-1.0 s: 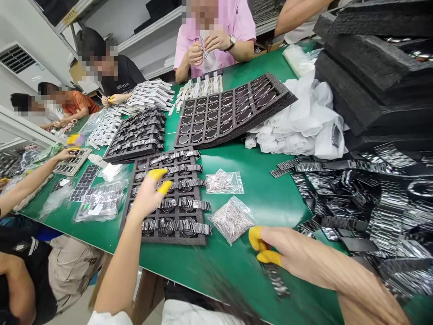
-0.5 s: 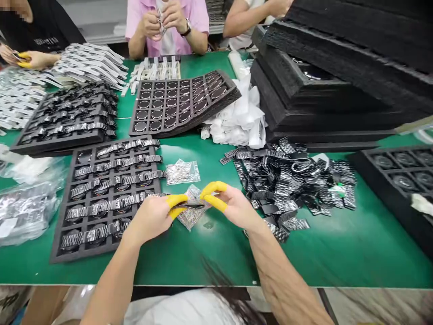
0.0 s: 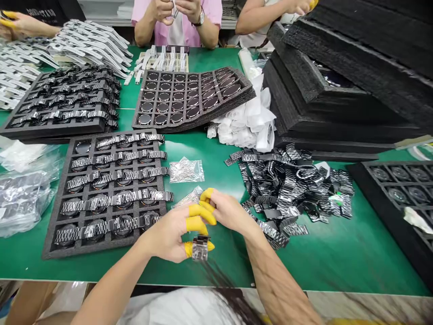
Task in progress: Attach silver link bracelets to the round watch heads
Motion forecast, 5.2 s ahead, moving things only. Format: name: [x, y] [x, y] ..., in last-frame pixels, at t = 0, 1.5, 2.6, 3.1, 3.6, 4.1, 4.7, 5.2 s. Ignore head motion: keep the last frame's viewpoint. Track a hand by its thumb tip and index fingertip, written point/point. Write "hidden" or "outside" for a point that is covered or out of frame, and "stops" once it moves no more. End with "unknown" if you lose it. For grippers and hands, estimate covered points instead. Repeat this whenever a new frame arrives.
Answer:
metal link bracelet: [200, 247] [189, 213] [195, 214] [241, 205] [218, 225] [210, 228] [208, 228] [206, 231]
round black watch head: [83, 147] [83, 147] [83, 147] [83, 147] [77, 145] [73, 144] [185, 189] [195, 202]
left hand: [207, 244]/[204, 243] [205, 205]/[199, 204] [198, 213]/[207, 192] [161, 189]/[164, 169] [92, 152]/[88, 147] [84, 144]/[80, 142] [187, 186]/[179, 184] [180, 207]/[205, 193]
right hand: [202, 203]/[204, 207] [206, 208]/[205, 212] [197, 215]/[193, 202] [255, 193]/[244, 193] [220, 206]/[209, 216] [203, 210]/[199, 220] [203, 202]/[197, 212] [194, 211]/[198, 225]

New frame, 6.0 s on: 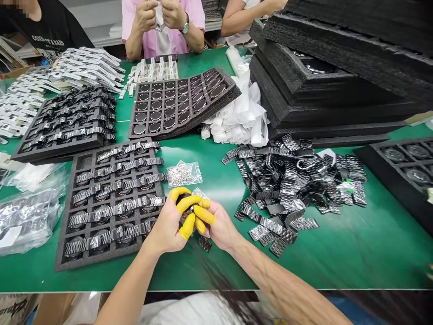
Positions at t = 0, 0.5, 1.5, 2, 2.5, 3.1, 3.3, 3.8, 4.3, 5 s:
metal link bracelet: [204, 237] [203, 234] [168, 203] [170, 212] [196, 206] [197, 208] [197, 208] [186, 215] [188, 212] [188, 222]
round black watch head: [186, 207] [185, 207] [149, 193] [156, 195] [183, 209] [187, 210] [186, 211] [182, 237] [183, 233] [182, 208]
left hand: [193, 216]/[203, 199] [189, 212]/[193, 199] [168, 187]/[168, 190] [173, 191]/[173, 185] [189, 212]/[191, 191] [183, 216]/[192, 190] [190, 216]/[195, 192] [204, 227]/[203, 211] [204, 225]/[201, 210] [174, 208]/[194, 194]
right hand: [193, 205]/[194, 216] [198, 205]/[192, 213] [202, 207]/[202, 206] [202, 203]/[207, 207] [203, 198]/[205, 197] [203, 195]/[206, 195] [202, 194]/[206, 196] [203, 204]/[200, 206] [199, 208]/[195, 203] [191, 214]/[190, 221]

